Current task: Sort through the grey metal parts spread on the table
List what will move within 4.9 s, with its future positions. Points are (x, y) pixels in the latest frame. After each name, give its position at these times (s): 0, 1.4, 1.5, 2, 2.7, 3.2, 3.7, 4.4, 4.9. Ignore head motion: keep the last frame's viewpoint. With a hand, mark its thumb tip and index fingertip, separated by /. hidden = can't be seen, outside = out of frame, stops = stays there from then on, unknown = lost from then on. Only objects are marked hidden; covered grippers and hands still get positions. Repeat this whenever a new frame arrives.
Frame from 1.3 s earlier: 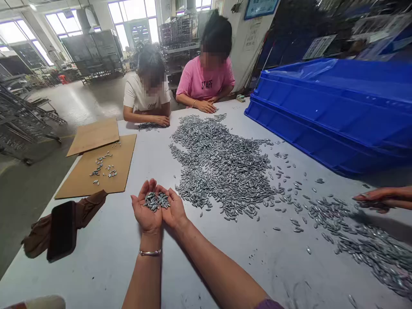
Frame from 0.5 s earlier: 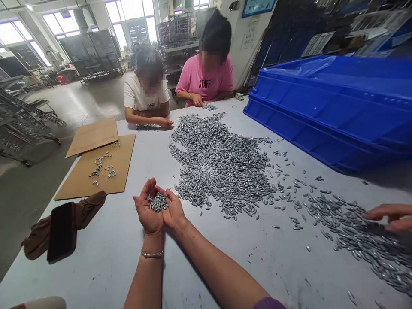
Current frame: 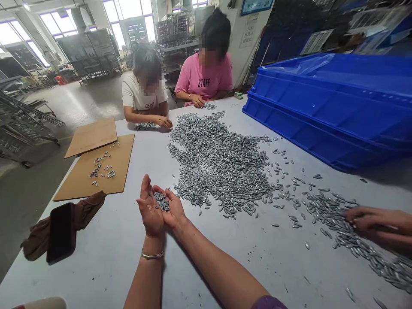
handful of grey metal parts: (162, 202) (164, 200) (164, 199) (164, 199) (164, 199) (159, 205) (161, 207) (156, 203) (150, 202)
left hand: (135, 200)/(147, 178) (144, 198)/(151, 187) (144, 199)/(151, 188) (144, 200)/(150, 188) (145, 199)/(151, 189) (152, 197)/(155, 190) (159, 197)/(164, 189) (148, 197)/(150, 187) (143, 197)/(144, 187)
right hand: (164, 189)/(156, 187) (176, 181)/(162, 179) (176, 181)/(163, 179) (176, 182)/(164, 179) (177, 181)/(164, 180) (168, 187)/(154, 182) (166, 193)/(157, 178) (180, 182)/(175, 189) (176, 184)/(172, 189)

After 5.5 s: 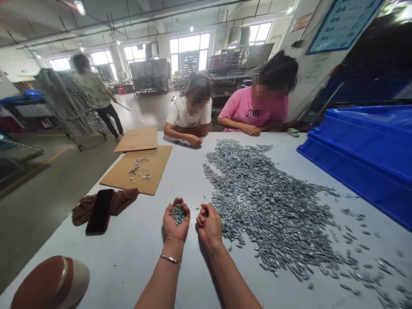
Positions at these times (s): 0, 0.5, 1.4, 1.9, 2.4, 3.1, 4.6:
handful of grey metal parts: (178, 214) (175, 215) (176, 216) (177, 216) (185, 215) (192, 216) (197, 204)
left hand: (173, 204)/(175, 200) (173, 202)/(175, 206) (172, 201)/(175, 207) (166, 201)/(178, 203) (166, 201)/(184, 194) unknown
right hand: (208, 202)/(203, 206) (205, 203)/(202, 206) (202, 203)/(199, 206) (191, 207)/(186, 207) (193, 204)/(187, 200) (193, 204)/(188, 199) (196, 194)/(196, 201)

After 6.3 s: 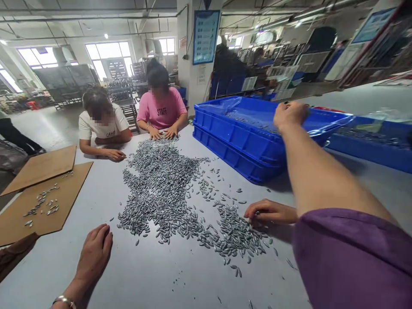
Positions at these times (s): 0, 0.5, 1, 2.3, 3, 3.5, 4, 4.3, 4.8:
left hand: (112, 235)/(111, 228) (113, 235)/(113, 227) (111, 236)/(112, 229) (95, 223)/(103, 217) (99, 217)/(105, 215) (86, 220)/(89, 217) (86, 220)/(90, 217) (87, 220)/(90, 218) (91, 218)/(95, 216)

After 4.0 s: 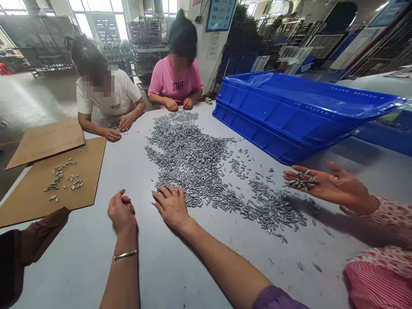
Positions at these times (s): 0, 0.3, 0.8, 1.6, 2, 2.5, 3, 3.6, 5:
handful of grey metal parts: hidden hidden (204, 180) (146, 200) (151, 198) (152, 200) (148, 203) (150, 203) (145, 206)
left hand: (123, 194)/(124, 192) (124, 194)/(124, 192) (129, 191)/(130, 190) (134, 194)/(142, 189) (130, 197)/(137, 189) (129, 199)/(135, 189) (131, 200)/(137, 190) (131, 201)/(136, 191) (135, 199)/(139, 189)
right hand: (157, 203)/(154, 195) (171, 189)/(171, 189) (202, 167)/(202, 169) (150, 186)/(148, 188) (156, 184)/(149, 182) (157, 185)/(149, 181) (158, 183)/(145, 181) (165, 180)/(149, 178) (171, 181)/(160, 180)

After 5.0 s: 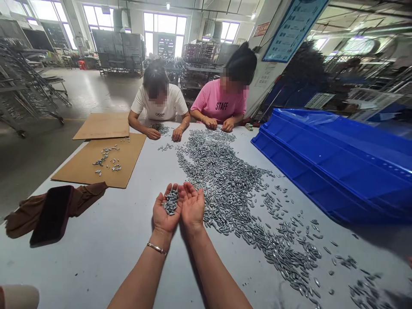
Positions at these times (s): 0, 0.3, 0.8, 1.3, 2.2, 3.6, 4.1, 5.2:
handful of grey metal parts: (171, 203) (163, 197) (166, 197) (166, 197) (171, 200) (179, 195) (175, 198) (171, 204)
left hand: (164, 193)/(169, 185) (156, 187)/(162, 180) (151, 184)/(163, 178) (149, 184)/(163, 177) (151, 186)/(169, 178) (157, 191)/(167, 185) (158, 192)/(166, 185) (166, 194)/(170, 187)
right hand: (201, 188)/(190, 184) (183, 190)/(175, 186) (180, 190)/(173, 186) (180, 190)/(172, 185) (177, 190)/(170, 185) (189, 185)/(180, 179) (192, 185)/(179, 180) (189, 188)/(179, 177)

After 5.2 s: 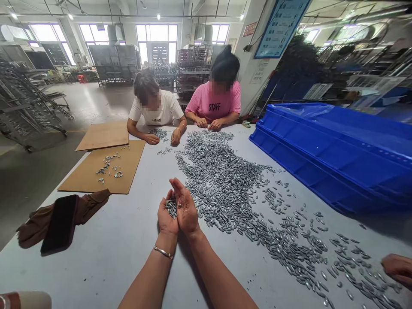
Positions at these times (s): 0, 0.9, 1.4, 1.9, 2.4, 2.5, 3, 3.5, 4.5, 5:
handful of grey metal parts: (171, 207) (163, 201) (157, 199) (158, 201) (158, 200) (157, 200) (157, 199) (158, 201) (152, 210) (157, 197)
left hand: (167, 197)/(170, 190) (156, 193)/(160, 183) (151, 193)/(156, 185) (150, 194)/(153, 185) (149, 194)/(153, 184) (149, 193)/(153, 184) (150, 194)/(153, 184) (150, 194)/(153, 185) (150, 197)/(152, 193) (150, 194)/(153, 183)
right hand: (187, 190)/(177, 180) (180, 191)/(176, 187) (161, 206)/(157, 204) (171, 195)/(171, 195) (170, 197)/(172, 193) (171, 196)/(172, 193) (170, 196)/(172, 193) (175, 193)/(174, 192) (122, 183)/(122, 182) (217, 153)/(215, 154)

